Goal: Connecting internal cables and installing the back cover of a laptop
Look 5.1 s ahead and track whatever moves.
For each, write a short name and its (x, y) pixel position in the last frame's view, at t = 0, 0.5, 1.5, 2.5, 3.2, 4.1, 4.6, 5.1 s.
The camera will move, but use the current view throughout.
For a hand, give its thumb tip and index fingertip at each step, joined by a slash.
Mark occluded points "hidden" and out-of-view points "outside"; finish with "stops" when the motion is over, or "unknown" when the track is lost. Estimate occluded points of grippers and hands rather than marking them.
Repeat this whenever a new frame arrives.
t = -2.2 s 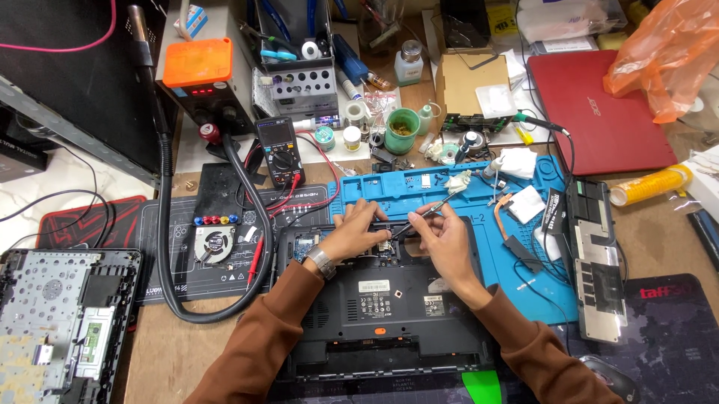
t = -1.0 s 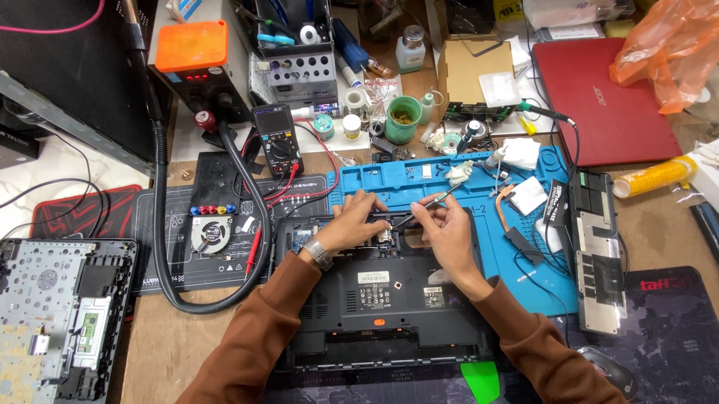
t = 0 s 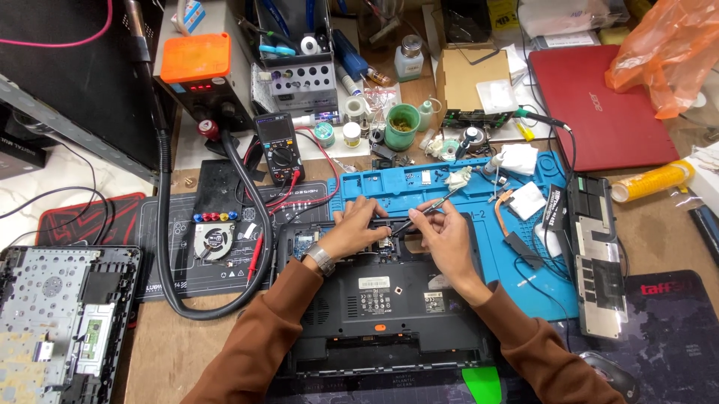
black tweezers: (424, 213) (423, 213) (424, 213) (422, 226) (418, 227) (410, 235) (409, 234) (414, 226)
right hand: (411, 213)/(418, 210) (412, 212)/(418, 210) (411, 213)/(418, 210) (410, 225)/(414, 224) (401, 230)/(407, 229) (397, 238)/(399, 237) (397, 236)/(399, 237) (399, 229)/(403, 227)

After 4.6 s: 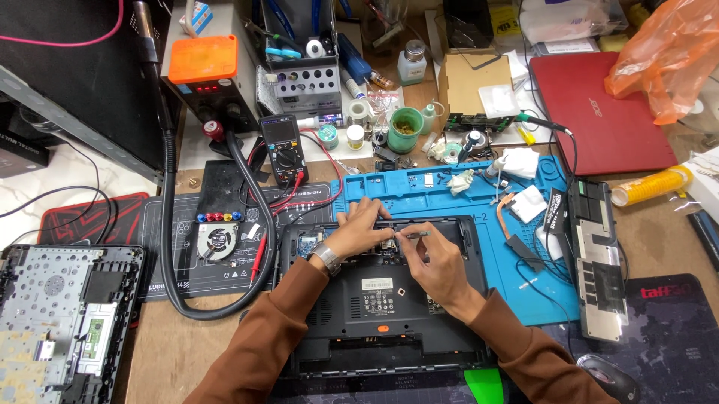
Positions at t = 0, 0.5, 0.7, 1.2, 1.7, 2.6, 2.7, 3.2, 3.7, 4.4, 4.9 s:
black tweezers: (413, 235) (418, 227) (420, 226) (432, 215) (425, 217) (426, 218) (426, 218) (425, 218) (426, 218) (425, 224) (421, 227)
right hand: (401, 237)/(403, 237) (403, 229)/(407, 228) (404, 228)/(408, 227) (415, 217)/(421, 216) (421, 213)/(425, 211) (418, 216)/(422, 212) (417, 215)/(422, 212) (417, 215)/(421, 212) (416, 216)/(421, 213) (410, 225)/(414, 224) (405, 228)/(408, 229)

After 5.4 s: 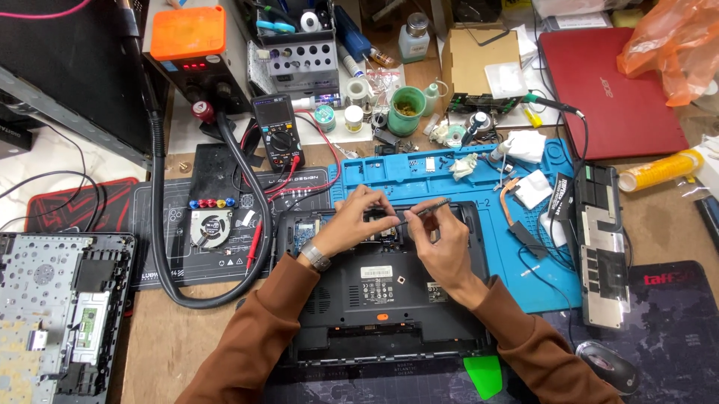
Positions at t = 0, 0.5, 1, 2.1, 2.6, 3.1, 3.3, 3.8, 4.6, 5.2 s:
black tweezers: (422, 211) (425, 211) (426, 209) (433, 204) (433, 202) (431, 202) (431, 202) (438, 201) stops
left hand: (398, 222)/(392, 214) (391, 230)/(386, 226) (389, 237)/(385, 232) (389, 233)/(386, 223) (390, 233)/(389, 208) (387, 234)/(392, 214) (389, 235)/(394, 214) (393, 232)/(396, 219) (392, 221)/(386, 225) (393, 230)/(388, 229)
right hand: (407, 212)/(412, 213) (413, 211)/(415, 210) (416, 209)/(418, 207) (426, 202)/(427, 201) (424, 202)/(426, 200) (421, 202)/(423, 200) (421, 202)/(423, 199) (425, 201)/(427, 199) (431, 198)/(433, 195) (431, 199)/(433, 195)

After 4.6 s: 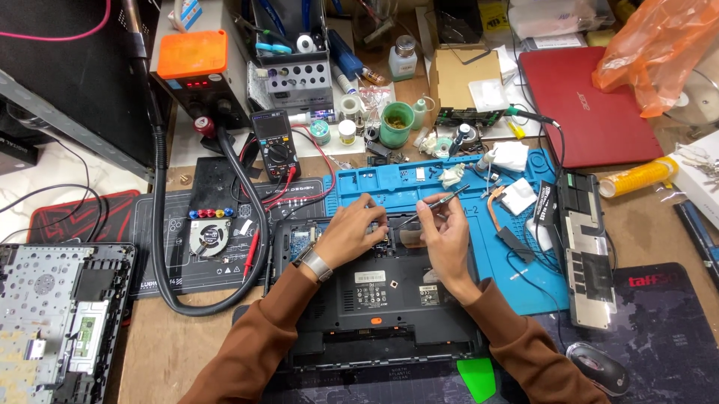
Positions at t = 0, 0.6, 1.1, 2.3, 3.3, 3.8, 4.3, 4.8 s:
black tweezers: (430, 206) (430, 206) (429, 207) (420, 211) stops
left hand: (385, 229)/(379, 232) (386, 237)/(381, 237) (382, 231)/(379, 226) (380, 236)/(383, 235) (384, 230)/(388, 214) stops
right hand: (421, 205)/(423, 203) (421, 206)/(423, 203) (420, 206)/(421, 203) (410, 212)/(412, 209) stops

